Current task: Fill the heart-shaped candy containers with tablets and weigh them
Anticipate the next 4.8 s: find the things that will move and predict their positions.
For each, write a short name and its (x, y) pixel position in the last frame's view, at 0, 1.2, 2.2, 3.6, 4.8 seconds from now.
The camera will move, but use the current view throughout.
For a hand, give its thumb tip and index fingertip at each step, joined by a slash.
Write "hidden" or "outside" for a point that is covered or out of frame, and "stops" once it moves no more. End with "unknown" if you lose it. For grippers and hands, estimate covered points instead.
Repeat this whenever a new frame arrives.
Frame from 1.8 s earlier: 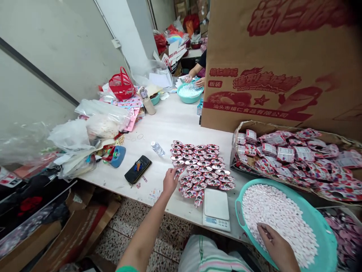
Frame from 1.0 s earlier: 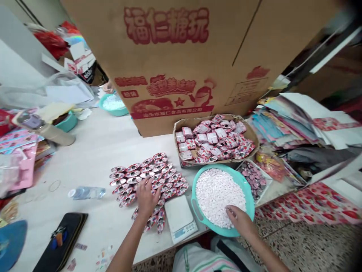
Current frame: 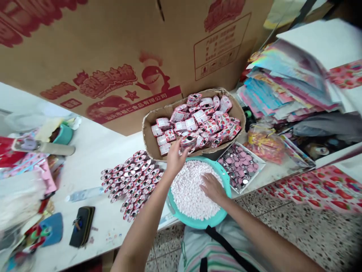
pink strawberry-print candy container: (187, 143) (174, 235) (197, 217) (199, 226) (199, 231)
handful of white tablets: hidden hidden (199, 208) (199, 220) (195, 231)
left hand: (188, 150)/(185, 143) (170, 239)/(171, 227) (196, 229)/(194, 212) (204, 235)/(197, 218) (203, 241)/(196, 224)
right hand: (202, 185)/(200, 177) (188, 191)/(190, 192) (198, 194)/(200, 199) (196, 202)/(196, 213) (190, 214)/(191, 224)

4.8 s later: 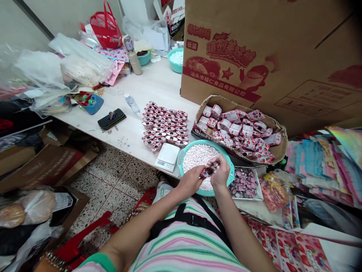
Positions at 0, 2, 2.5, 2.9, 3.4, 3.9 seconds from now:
pink strawberry-print candy container: (206, 173) (193, 161) (202, 166) (195, 164) (165, 154) (168, 152)
handful of white tablets: (214, 165) hidden (225, 163) (227, 164) (220, 175) (222, 181)
left hand: (204, 179)/(208, 169) (193, 168)/(190, 157) (201, 172)/(202, 162) (196, 168)/(194, 158) (167, 157)/(164, 152) (167, 159)/(163, 150)
right hand: (221, 155)/(215, 161) (204, 154)/(204, 155) (225, 156)/(228, 160) (229, 155)/(231, 160) (220, 168)/(223, 170) (221, 174)/(224, 177)

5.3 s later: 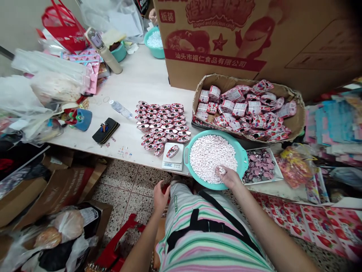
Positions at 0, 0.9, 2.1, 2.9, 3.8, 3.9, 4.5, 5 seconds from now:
left hand: (169, 187)/(164, 181) (163, 188)/(160, 184) (155, 192)/(155, 189) (157, 186)/(156, 184) (168, 159)/(168, 155) (167, 156)/(168, 155) (179, 154)/(178, 148) (168, 157)/(166, 151)
right hand: (221, 166)/(224, 165) (201, 156)/(199, 157) (171, 153)/(173, 154) (191, 152)/(193, 156) (214, 162)/(214, 167) (217, 164)/(217, 168) (225, 169)/(224, 174) (220, 174)/(219, 179)

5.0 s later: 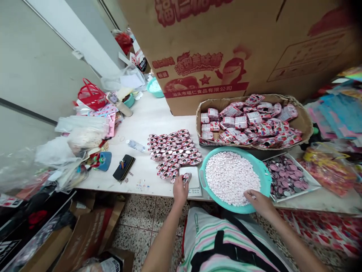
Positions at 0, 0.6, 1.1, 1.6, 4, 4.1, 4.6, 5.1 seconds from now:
pink strawberry-print candy container: (186, 178) (153, 163) (155, 161) hidden hidden hidden hidden hidden
pink strawberry-print candy container: hidden hidden hidden hidden (212, 168) (212, 171) (226, 185) (229, 184)
left hand: (185, 182)/(183, 176) (151, 166)/(153, 160) (155, 165)/(153, 159) (161, 158)/(156, 154) (214, 171)/(207, 164) (214, 173)/(208, 165) (225, 191)/(227, 181) (229, 190)/(231, 180)
right hand: (245, 193)/(246, 199) (219, 193)/(221, 197) (223, 204)/(224, 208) (231, 186)/(229, 188) (240, 170)/(240, 174) (243, 172)/(240, 177) (252, 171)/(251, 175) (251, 167)/(246, 174)

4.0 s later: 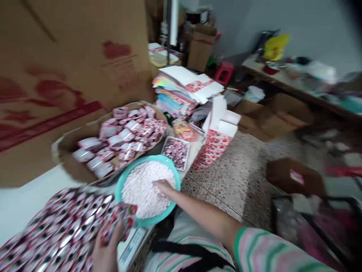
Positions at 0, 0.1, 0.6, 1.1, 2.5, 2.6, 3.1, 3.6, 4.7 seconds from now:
pink strawberry-print candy container: (118, 221) (122, 224) (146, 217) (148, 210) (146, 203) (146, 203) (146, 206) (147, 205) (134, 214)
left hand: (120, 225)/(111, 223) (122, 226)/(114, 221) (148, 225)/(142, 213) (151, 218)/(145, 207) (149, 211)/(142, 201) (150, 211)/(142, 200) (150, 210)/(143, 201) (151, 210)/(143, 201) (135, 217)/(126, 212)
right hand: (151, 184)/(153, 187) (154, 184)/(154, 190) (152, 182)/(153, 187) (145, 184)/(148, 192) (139, 185)/(139, 198) (139, 184)/(138, 198) (140, 183)/(142, 195) (138, 186)/(138, 199) (161, 195)/(160, 188)

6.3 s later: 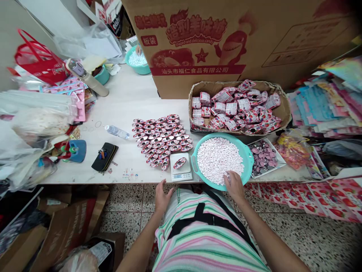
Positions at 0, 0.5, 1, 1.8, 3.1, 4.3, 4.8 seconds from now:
left hand: (171, 189)/(166, 181) (172, 188)/(168, 182) (171, 188)/(168, 182) (166, 192)/(162, 188) (181, 180)/(185, 183) (177, 186)/(180, 188) (172, 188)/(174, 191)
right hand: (225, 176)/(225, 172) (217, 172)/(218, 168) (220, 168)/(219, 167) (184, 163)/(183, 161) (179, 165)/(178, 165) (179, 163)/(180, 163) (204, 166)/(208, 163)

